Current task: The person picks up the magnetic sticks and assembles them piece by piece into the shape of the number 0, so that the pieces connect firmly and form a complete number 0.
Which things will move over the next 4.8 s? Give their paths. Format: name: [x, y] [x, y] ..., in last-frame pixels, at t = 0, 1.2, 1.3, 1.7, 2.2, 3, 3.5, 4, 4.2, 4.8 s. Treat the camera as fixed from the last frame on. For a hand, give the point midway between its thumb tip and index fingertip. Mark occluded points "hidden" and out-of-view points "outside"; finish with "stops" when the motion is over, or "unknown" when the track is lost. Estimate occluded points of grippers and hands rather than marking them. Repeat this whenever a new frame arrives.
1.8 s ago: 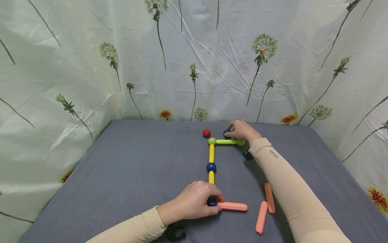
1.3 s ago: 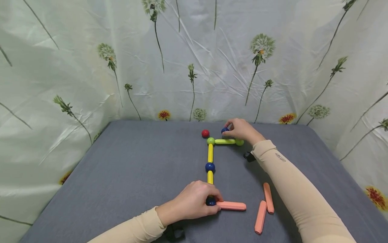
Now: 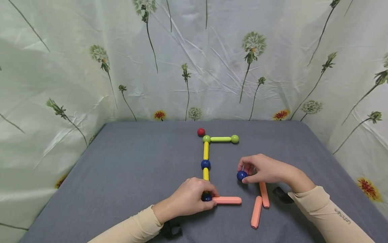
blue magnetic ball: [242, 176] [245, 195] [245, 195] [247, 197] stops
pink magnetic stick: [264, 193] [264, 193] [264, 193] [264, 193] [264, 193] [264, 193] [264, 193] [264, 193] [276, 192] [276, 190]
left hand: [216, 203] [216, 203] [216, 203] [216, 203] [216, 203] [218, 201] [226, 199] [231, 201] stops
right hand: [239, 179] [242, 198] [243, 198] [244, 201] [244, 200] [260, 205] [262, 213] [260, 214] [262, 213] [264, 211]

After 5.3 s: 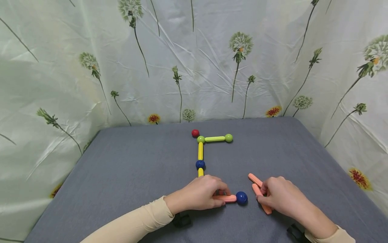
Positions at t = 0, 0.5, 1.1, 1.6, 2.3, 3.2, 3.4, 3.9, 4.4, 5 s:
pink magnetic stick: [262, 199] [257, 192] [254, 181] [251, 176] [243, 177] [239, 177] [239, 177] stops
right hand: [261, 202] [255, 195] [251, 183] [248, 178] [240, 179] [236, 180] stops

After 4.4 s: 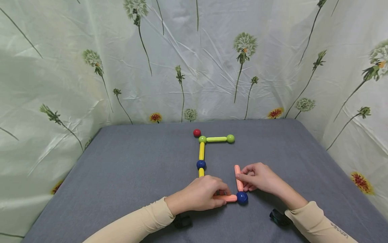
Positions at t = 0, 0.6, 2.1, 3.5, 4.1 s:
right hand: [236, 180] [236, 180] [222, 137] [190, 133] [194, 134]

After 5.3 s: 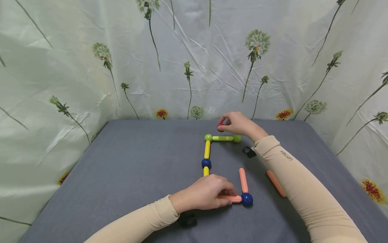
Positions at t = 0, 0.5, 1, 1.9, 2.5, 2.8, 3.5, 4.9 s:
red magnetic ball: [221, 127] [232, 134] [238, 141] [245, 151] [246, 156] [245, 158] [244, 161] [243, 164]
left hand: [232, 202] [243, 200] [247, 201] [250, 202] stops
right hand: [217, 128] [228, 134] [235, 141] [242, 151] [243, 155] [241, 157] [240, 160] [239, 164]

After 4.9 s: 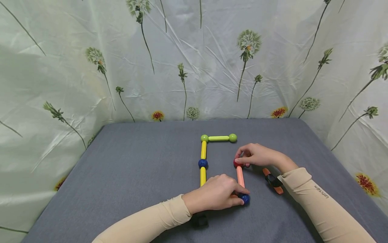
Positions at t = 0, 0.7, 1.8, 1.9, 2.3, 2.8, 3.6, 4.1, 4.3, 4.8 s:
pink magnetic stick: [273, 182] [273, 182] [273, 182] [273, 182] [273, 182] [273, 182] [269, 181] [261, 168] [257, 161] [247, 151]
left hand: [246, 201] [233, 175] [202, 135] [203, 134] [204, 136] stops
right hand: [235, 163] [239, 159] [258, 161] [260, 162] [266, 170] [271, 176] [267, 180] [261, 167] [257, 160] [247, 150]

